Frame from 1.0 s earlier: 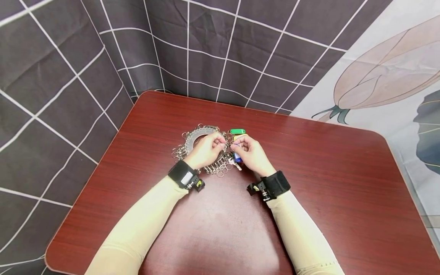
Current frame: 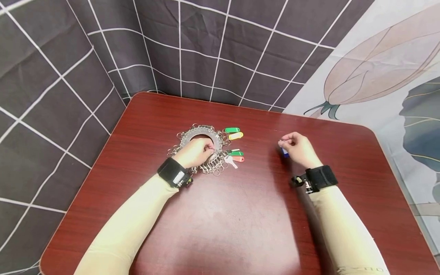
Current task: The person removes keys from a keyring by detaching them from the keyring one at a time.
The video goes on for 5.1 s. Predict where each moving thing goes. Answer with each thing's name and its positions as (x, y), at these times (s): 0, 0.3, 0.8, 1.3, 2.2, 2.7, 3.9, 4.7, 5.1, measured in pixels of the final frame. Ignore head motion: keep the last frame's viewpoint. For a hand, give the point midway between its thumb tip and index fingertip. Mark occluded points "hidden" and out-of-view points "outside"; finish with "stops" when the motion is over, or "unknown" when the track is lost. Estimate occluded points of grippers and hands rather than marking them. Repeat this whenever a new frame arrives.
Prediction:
blue key tag: (284, 151) (300, 151) (311, 155) stops
right hand: (285, 141) (302, 142) (313, 147) (313, 148) (294, 141) (246, 154) (235, 154) (238, 157) (237, 153)

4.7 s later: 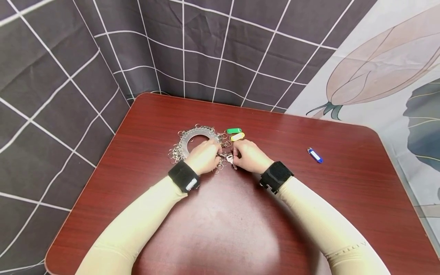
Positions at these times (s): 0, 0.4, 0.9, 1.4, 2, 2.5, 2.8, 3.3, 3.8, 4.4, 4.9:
left hand: (221, 156) (221, 156) (226, 155) (226, 155) (226, 151) (222, 150) (223, 152) (226, 149) (223, 149) (223, 148) (221, 153)
right hand: (239, 157) (239, 153) (237, 153) (235, 152) (234, 153) (232, 150) (232, 151) (232, 151) (230, 154) (230, 153) (231, 150)

